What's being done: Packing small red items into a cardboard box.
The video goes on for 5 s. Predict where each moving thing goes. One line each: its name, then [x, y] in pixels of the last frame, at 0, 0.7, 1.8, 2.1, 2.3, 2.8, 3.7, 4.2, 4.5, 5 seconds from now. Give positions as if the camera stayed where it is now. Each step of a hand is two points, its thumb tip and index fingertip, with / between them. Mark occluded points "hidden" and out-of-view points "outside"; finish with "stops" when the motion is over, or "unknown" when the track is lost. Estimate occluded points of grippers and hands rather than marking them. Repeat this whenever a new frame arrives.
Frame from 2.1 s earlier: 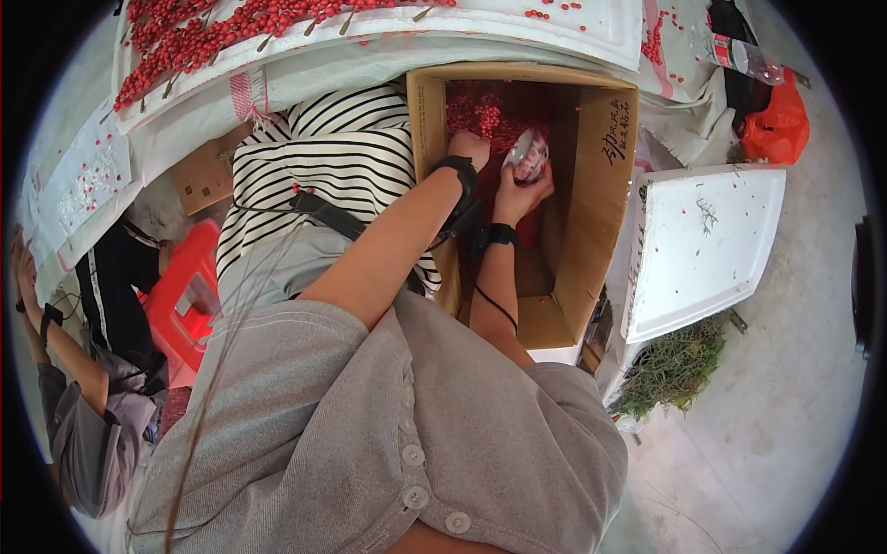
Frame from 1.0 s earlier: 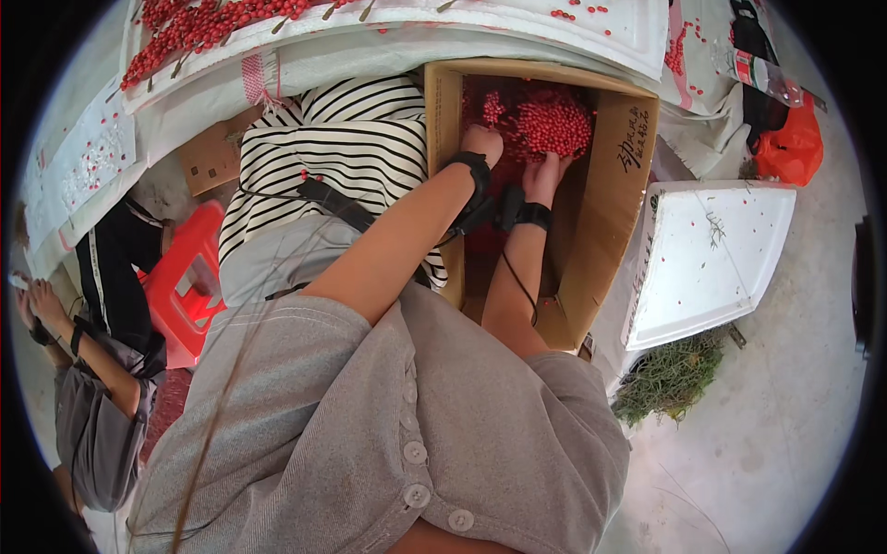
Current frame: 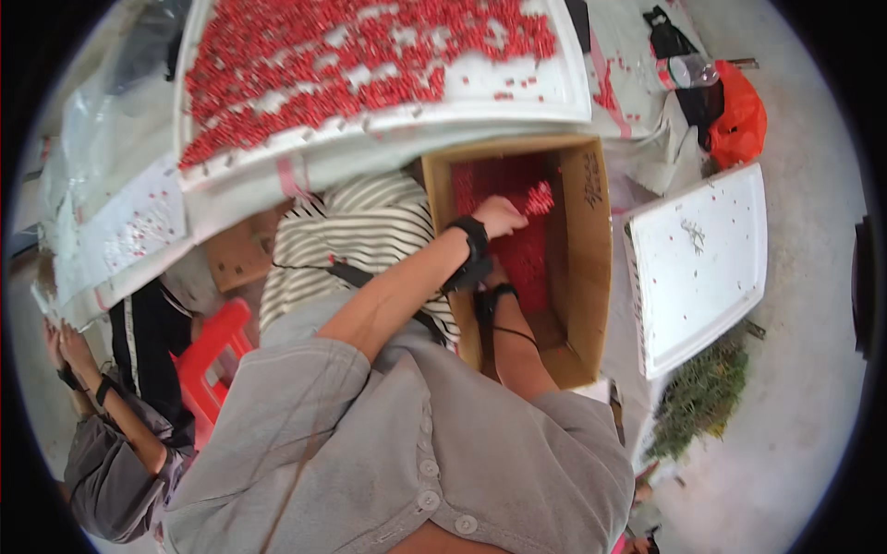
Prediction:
small white patterned bowl: [491, 270] [484, 258] hidden hidden hidden hidden [502, 262] [503, 205] [511, 197] [497, 272]
red berry sprig: [538, 199] [471, 79] [453, 88] stops
red berry sprig: hidden hidden hidden hidden hidden [71, 231] [488, 201] [482, 179] [478, 186] [488, 186]
left hand: [527, 220]/[518, 223] [463, 102]/[460, 111] [131, 296]/[127, 288] [118, 281]/[115, 280] [121, 282]/[119, 284] [79, 242]/[82, 234] [489, 218]/[489, 221] [470, 197]/[474, 198] [468, 200]/[472, 198] [478, 201]/[477, 200]
right hand: [474, 268]/[483, 255] [471, 272]/[489, 251] [499, 262]/[505, 246] [493, 242]/[499, 230] [494, 247]/[500, 236] [485, 254]/[488, 257] [509, 268]/[518, 264] [507, 212]/[500, 208] [510, 217]/[537, 200] [494, 252]/[484, 252]

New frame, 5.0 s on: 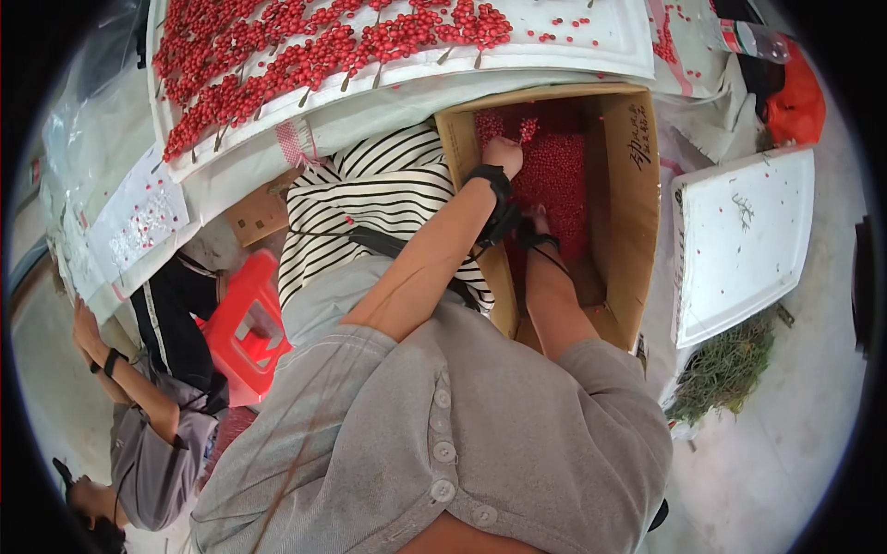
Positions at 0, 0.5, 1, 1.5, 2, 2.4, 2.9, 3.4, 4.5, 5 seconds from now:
small white patterned bowl: [534, 216] [568, 137] [567, 152] [533, 214] [536, 164] [565, 153] [526, 197] [513, 190] hidden hidden
red berry sprig: [527, 130] [526, 122] [527, 131] [527, 124] [515, 120] [526, 125] [619, 171] [529, 10] [537, 34] [537, 34]
left hand: [516, 146]/[514, 145] [529, 146]/[526, 147] [527, 156]/[524, 157] [518, 149]/[515, 148] [508, 146]/[510, 155] [512, 149]/[515, 156] [591, 176]/[584, 177] [544, 35]/[540, 44] [579, 227]/[595, 211] [305, 183]/[311, 181]
right hand: [530, 194]/[520, 193] [569, 146]/[567, 139] [561, 176]/[597, 160] [538, 210]/[537, 204] [532, 182]/[532, 175] [555, 172]/[601, 157] [513, 204]/[519, 193] [515, 207]/[520, 195] [525, 153]/[528, 131] [527, 185]/[525, 163]

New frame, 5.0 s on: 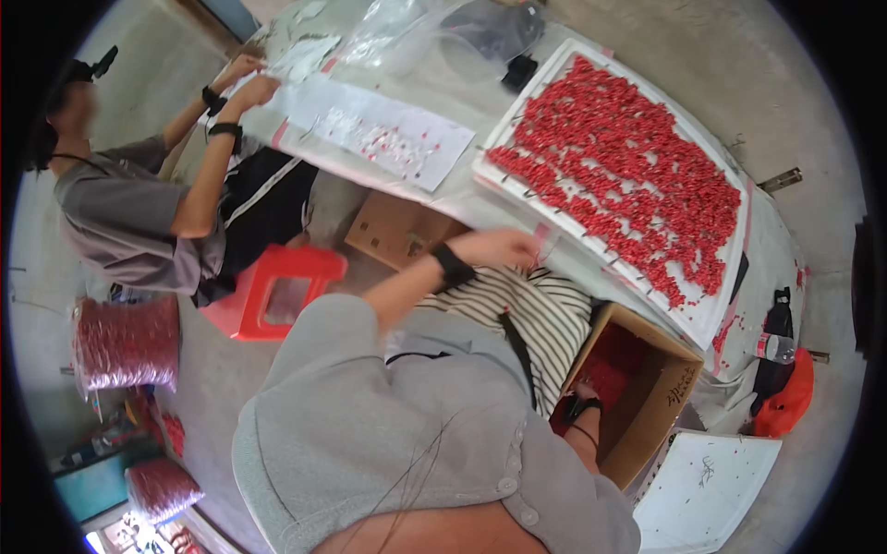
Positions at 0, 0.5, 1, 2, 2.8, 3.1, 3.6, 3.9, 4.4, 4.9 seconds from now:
small white patterned bowl: hidden hidden hidden hidden [571, 421] [619, 363] [566, 428] [552, 416] [589, 410] [578, 388]
red berry sprig: hidden hidden hidden hidden [611, 359] [598, 340] [600, 361] [599, 353] [605, 352] [611, 357]
left hand: [529, 265]/[527, 267] [334, 213]/[340, 220] [290, 166]/[301, 176] [426, 64]/[441, 72] [608, 375]/[603, 379] [593, 358]/[589, 360] [586, 368]/[581, 369] [588, 367]/[584, 372] [590, 366]/[587, 372] [592, 363]/[586, 364]
right hand: [574, 386]/[581, 372] [579, 369]/[582, 357] [568, 389]/[569, 378] [564, 372]/[572, 362] [583, 418]/[577, 415] [614, 368]/[616, 362] [566, 429]/[577, 433] [558, 405]/[557, 405] [588, 416]/[591, 413] [578, 385]/[577, 380]

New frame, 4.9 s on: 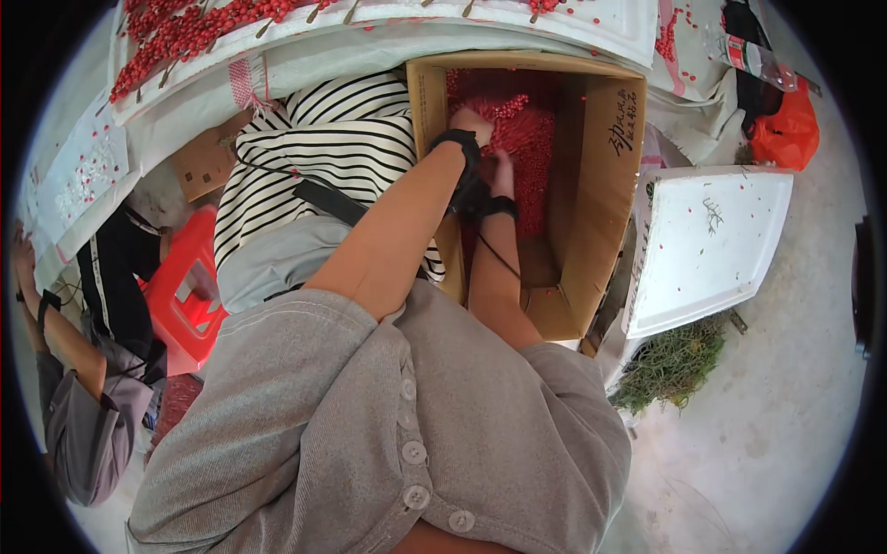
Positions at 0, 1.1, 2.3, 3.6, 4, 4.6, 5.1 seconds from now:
small white patterned bowl: [496, 155] [539, 141] [534, 176] [482, 177] [486, 175] hidden hidden
red berry sprig: [510, 107] [493, 93] [524, 121] outside [573, 2] stops
left hand: [489, 125]/[482, 130] [489, 118]/[478, 111] [505, 122]/[496, 125] [602, 16]/[599, 24] [628, 85]/[625, 100] unknown
right hand: [493, 153]/[491, 145] [536, 160]/[568, 141] [519, 180]/[553, 175] [472, 179]/[490, 168] [471, 181]/[486, 167] [484, 176]/[484, 176] [475, 162]/[487, 156]

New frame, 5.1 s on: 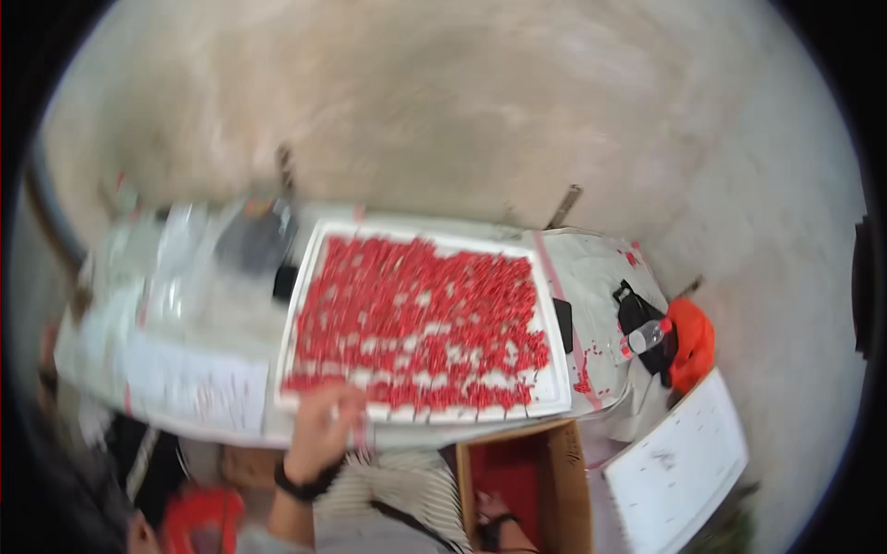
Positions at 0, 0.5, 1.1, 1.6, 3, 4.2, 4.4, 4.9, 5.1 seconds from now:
small white patterned bowl: hidden hidden hidden hidden hidden [516, 522] [497, 502] [513, 513] [496, 529]
red berry sprig: hidden hidden hidden hidden hidden [524, 473] [487, 458] [492, 462] [500, 462]
left hand: [348, 405]/[356, 398] [396, 401]/[403, 398] [316, 417]/[315, 414] [253, 427]/[255, 409] [171, 396]/[165, 397] [518, 483]/[517, 487] [494, 469]/[493, 471] stops
right hand: [480, 505]/[487, 501] [477, 514]/[481, 503] [474, 508]/[480, 499] [487, 502]/[483, 495] [497, 502]/[500, 502] [514, 526]/[521, 525] [491, 496]/[494, 490] [511, 514]/[529, 505] [490, 516]/[493, 513]

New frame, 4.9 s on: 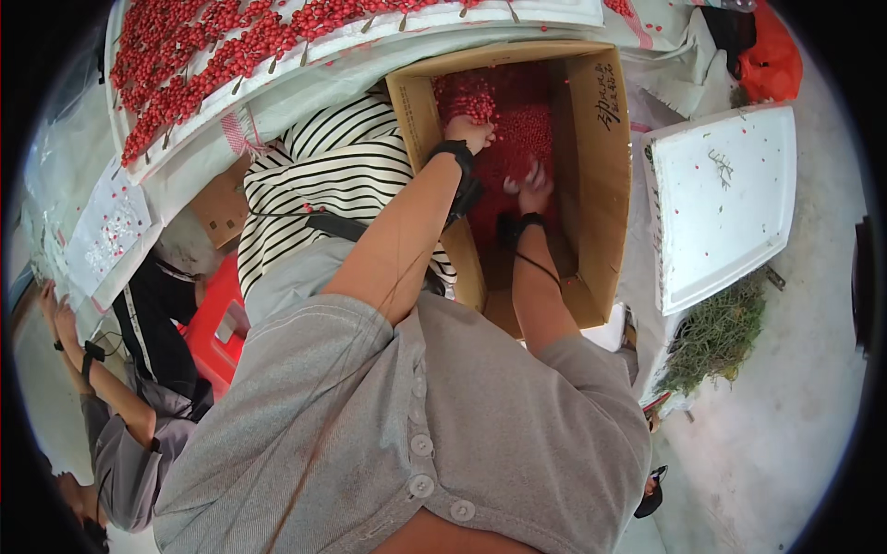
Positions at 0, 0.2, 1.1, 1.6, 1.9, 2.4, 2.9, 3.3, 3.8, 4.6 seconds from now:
small white patterned bowl: [524, 177] [506, 196] [499, 159] [534, 119] [533, 135] [502, 114] [520, 123] [492, 192] [492, 172] [469, 276]
red berry sprig: [481, 107] [492, 105] [493, 96] [491, 103] [493, 105] [479, 92] [472, 97] [522, 112] outside outside
left hand: [490, 125]/[488, 132] [488, 121]/[487, 127] [483, 119]/[485, 121] [482, 120]/[483, 120] [482, 121]/[482, 124] [479, 116]/[475, 121] [475, 114]/[473, 127] [511, 130]/[508, 136] [596, 21]/[593, 31] [624, 238]/[644, 143]
right hand: [521, 179]/[544, 166] [496, 178]/[500, 173] [493, 155]/[482, 153] [537, 135]/[566, 125] [527, 154]/[555, 139] [502, 116]/[489, 114] [509, 140]/[545, 125] [491, 183]/[497, 181] [483, 172]/[495, 162] [722, 307]/[740, 251]

